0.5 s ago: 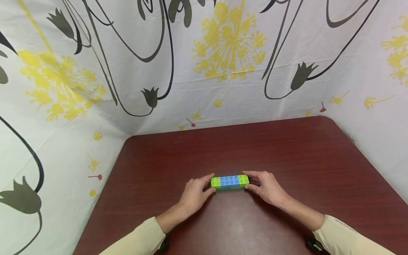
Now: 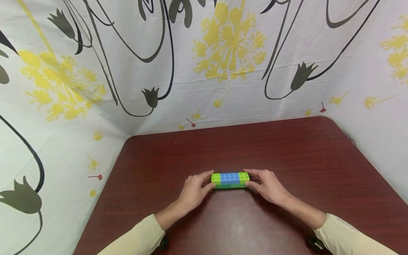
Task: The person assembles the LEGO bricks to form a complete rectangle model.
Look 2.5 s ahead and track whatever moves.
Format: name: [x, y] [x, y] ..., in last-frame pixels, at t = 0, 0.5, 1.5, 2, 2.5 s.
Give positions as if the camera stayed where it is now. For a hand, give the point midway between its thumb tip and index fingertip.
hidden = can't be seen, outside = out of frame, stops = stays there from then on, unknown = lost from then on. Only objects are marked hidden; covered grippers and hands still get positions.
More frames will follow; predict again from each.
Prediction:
green and blue LEGO brick assembly: [230, 180] [229, 175] [229, 172] stops
left hand: [219, 178] [217, 173] [217, 171] stops
right hand: [248, 176] [248, 171] [248, 169] stops

